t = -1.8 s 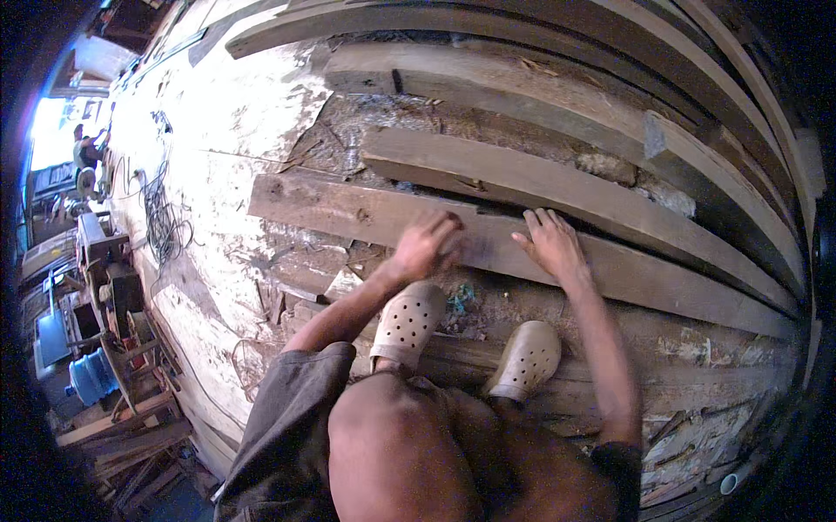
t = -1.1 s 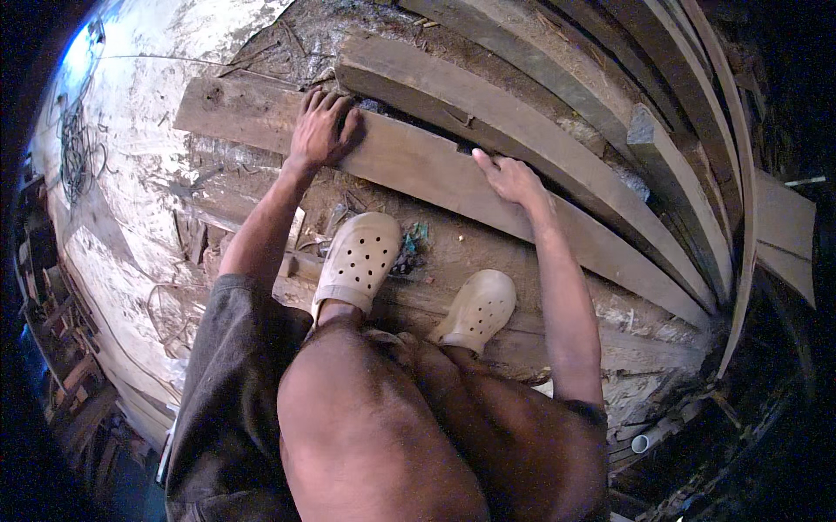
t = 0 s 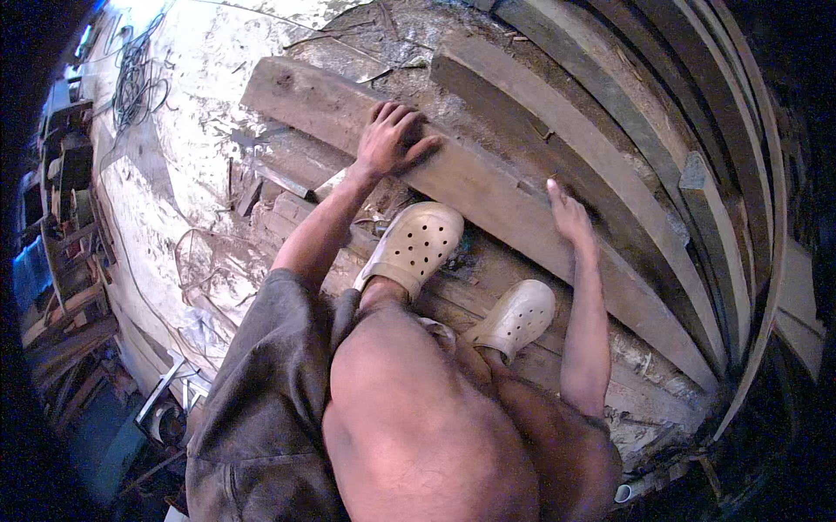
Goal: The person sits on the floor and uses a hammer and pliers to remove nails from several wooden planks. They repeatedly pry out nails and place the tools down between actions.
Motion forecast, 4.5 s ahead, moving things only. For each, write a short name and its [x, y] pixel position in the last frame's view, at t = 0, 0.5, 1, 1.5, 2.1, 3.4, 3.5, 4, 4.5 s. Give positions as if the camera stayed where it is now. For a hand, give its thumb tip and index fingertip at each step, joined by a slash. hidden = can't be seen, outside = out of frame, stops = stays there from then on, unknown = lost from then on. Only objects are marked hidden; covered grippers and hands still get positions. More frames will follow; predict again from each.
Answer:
long notched wooden beam: [507, 209] [501, 227] [497, 221] [499, 225] [505, 223] [507, 215] stops
pincers with dark handles: hidden [304, 258] [304, 258] [304, 258] [284, 212] [414, 215] [416, 213] [423, 205] [426, 210]
left hand: [430, 141]/[421, 120] [407, 167]/[400, 149] [324, 229]/[313, 214] [313, 283]/[296, 281] [296, 206]/[291, 194] [448, 279]/[391, 200] [448, 269]/[388, 202] [453, 252]/[399, 194] [467, 231]/[429, 175]
right hand: [551, 184]/[557, 203] [541, 242]/[560, 239] [540, 230]/[551, 230] [547, 233]/[555, 233] [562, 234]/[565, 233] [432, 254]/[428, 220] [435, 255]/[433, 219] [440, 251]/[437, 211] [435, 229]/[433, 203]

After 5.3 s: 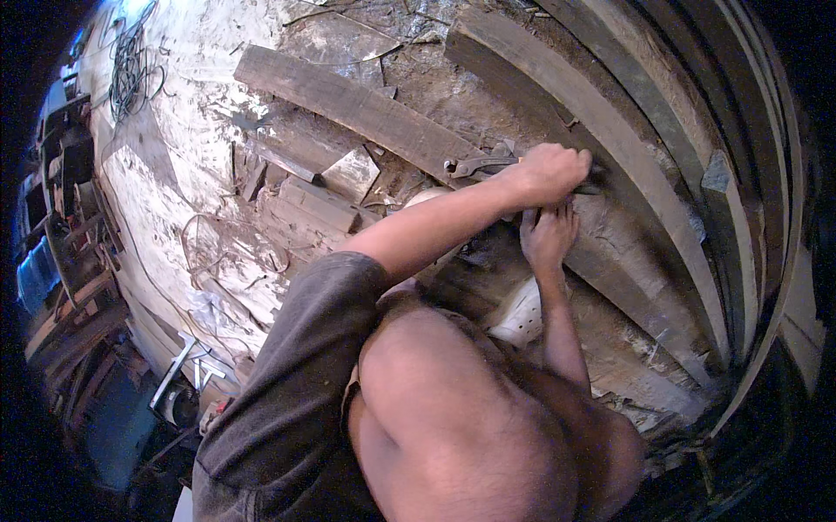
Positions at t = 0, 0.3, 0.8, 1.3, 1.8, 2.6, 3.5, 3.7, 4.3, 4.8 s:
long notched wooden beam: [525, 209] [526, 198] [518, 207] [520, 211] [529, 206] [504, 193] [533, 193] [530, 192] [521, 195] [523, 210]
pincers with dark handles: [516, 168] [522, 169] [423, 213] [516, 183] [524, 179] [481, 202] [518, 165] [533, 162] [509, 181] [465, 203]
left hand: [567, 184]/[573, 161] [577, 189]/[576, 150] [437, 227]/[401, 210] [553, 191]/[539, 172] [583, 213]/[566, 171] [533, 285]/[518, 196] [594, 208]/[595, 178] [608, 212]/[610, 165] [562, 205]/[557, 174] [508, 229]/[496, 221]
right hand: [527, 202]/[548, 190] [524, 211]/[550, 195] [527, 200]/[543, 193] [520, 199]/[542, 193] [527, 209]/[550, 195] [500, 234]/[506, 194] [531, 231]/[540, 205] [523, 226]/[532, 202] [513, 218]/[534, 186] [515, 226]/[544, 194]

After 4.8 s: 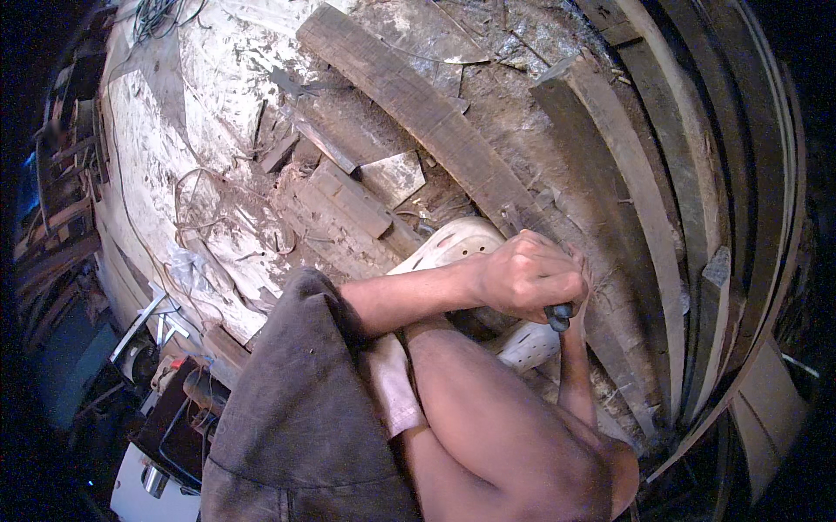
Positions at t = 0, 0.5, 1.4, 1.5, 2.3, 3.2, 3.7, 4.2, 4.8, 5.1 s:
pincers with dark handles: [538, 268] [532, 265] [539, 257] [542, 250] [516, 259] [481, 183] [498, 215] [529, 241] [534, 263] [533, 265]
left hand: [574, 305]/[562, 294] [555, 311]/[533, 296] [545, 292]/[518, 277] [555, 276]/[525, 260] [537, 254]/[533, 258] [475, 126]/[467, 138] [483, 194]/[468, 202] [537, 254]/[510, 237] [560, 283]/[546, 268] [557, 280]/[540, 264]
right hand: [539, 271]/[570, 246] [525, 260]/[567, 245] [530, 255]/[569, 243] [531, 256]/[570, 243] [528, 255]/[567, 243] [526, 253]/[565, 240] [527, 253]/[567, 239] [529, 253]/[569, 240] [536, 253]/[570, 242] [542, 259]/[574, 245]

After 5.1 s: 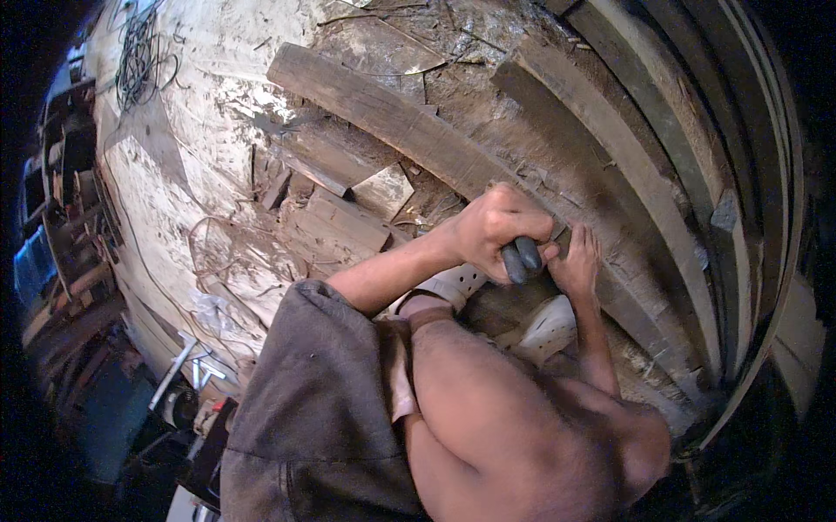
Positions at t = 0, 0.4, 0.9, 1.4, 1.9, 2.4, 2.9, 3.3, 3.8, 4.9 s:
long notched wooden beam: [556, 238] [537, 224] [537, 224] [542, 236] [548, 244] [549, 246] [554, 248] [548, 249] [539, 244] [550, 235]
pincers with dark handles: [515, 245] [565, 240] [547, 246] [520, 238] [452, 226] [415, 210] [505, 246] [416, 202] [384, 200] hidden
left hand: [542, 255]/[521, 243] [569, 276]/[562, 256] [342, 83]/[317, 56] [303, 33]/[294, 42] [298, 37]/[291, 47] [293, 35]/[295, 44] [291, 36]/[294, 41] [294, 38]/[297, 43] [292, 37]/[294, 43] [569, 320]/[563, 268]
right hand: [540, 242]/[571, 223] [544, 332]/[581, 226] [538, 248]/[538, 274] [505, 217]/[508, 245] [413, 198]/[434, 216] [346, 165]/[364, 169] [500, 156]/[511, 182] [346, 149]/[363, 154] [355, 111]/[371, 141] [606, 427]/[602, 422]

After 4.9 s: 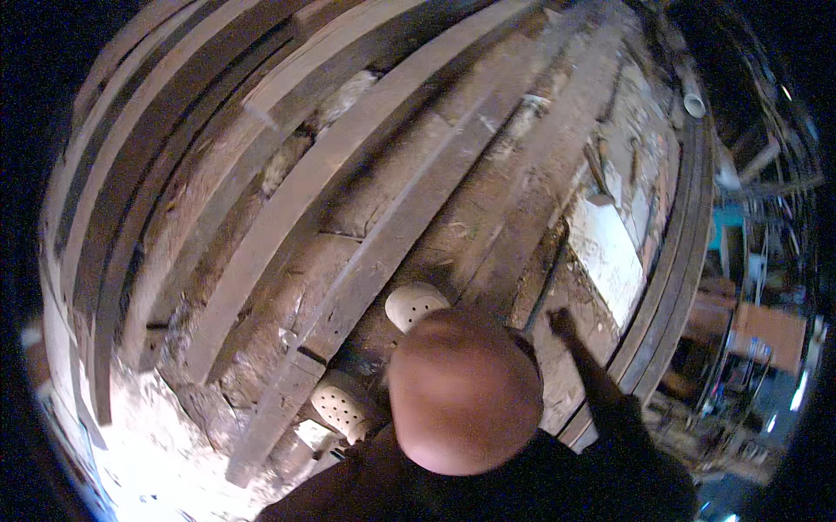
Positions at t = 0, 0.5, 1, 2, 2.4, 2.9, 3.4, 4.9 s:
blue ribbed steel crowbar: [546, 281] hidden hidden [510, 307] [337, 400] [316, 397] [357, 316] [368, 293]
left hand: [300, 452]/[271, 450] [281, 469]/[254, 480] [337, 446]/[319, 446] [437, 357]/[394, 307] [343, 411]/[325, 391] [327, 399]/[308, 377] [338, 361]/[326, 354] [360, 331]/[333, 313]
right hand: [544, 252]/[535, 258] [440, 440]/[445, 442] [422, 464]/[431, 456] [637, 390]/[679, 342] [422, 484]/[428, 507] [383, 478]/[365, 488] [447, 260]/[455, 229] [438, 237]/[435, 205]

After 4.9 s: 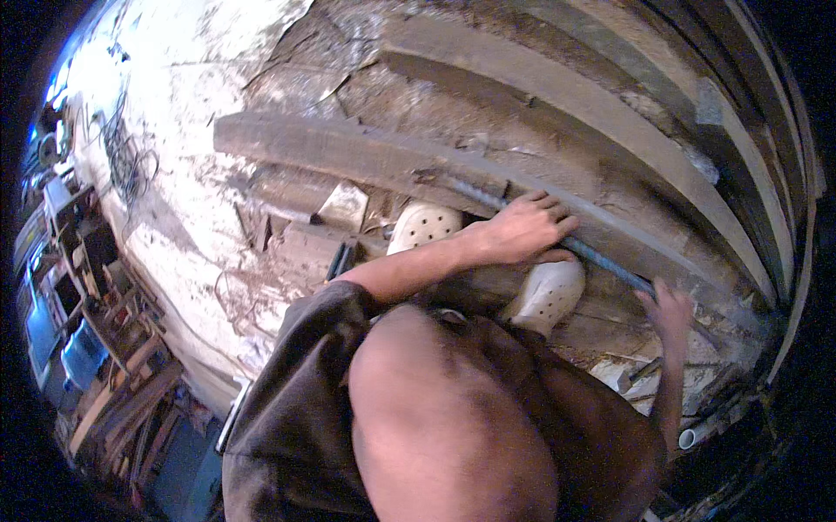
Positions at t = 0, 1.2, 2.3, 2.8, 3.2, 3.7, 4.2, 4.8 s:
blue ribbed steel crowbar: [583, 251] [599, 239] [558, 228] [560, 237] [557, 291] [552, 302] [573, 353] [567, 310]
left hand: [565, 263]/[566, 225] [544, 224]/[555, 162] [513, 215]/[522, 203] [546, 246]/[509, 214] [525, 284]/[511, 276] [527, 290]/[533, 279] [433, 194]/[413, 182] [407, 178]/[401, 165]
right hand: [637, 298]/[657, 288] [668, 281]/[681, 264] [631, 265]/[648, 257] [621, 309]/[637, 301] [627, 350]/[641, 347] [610, 371]/[626, 373] [496, 366]/[517, 364] [485, 369]/[506, 363]

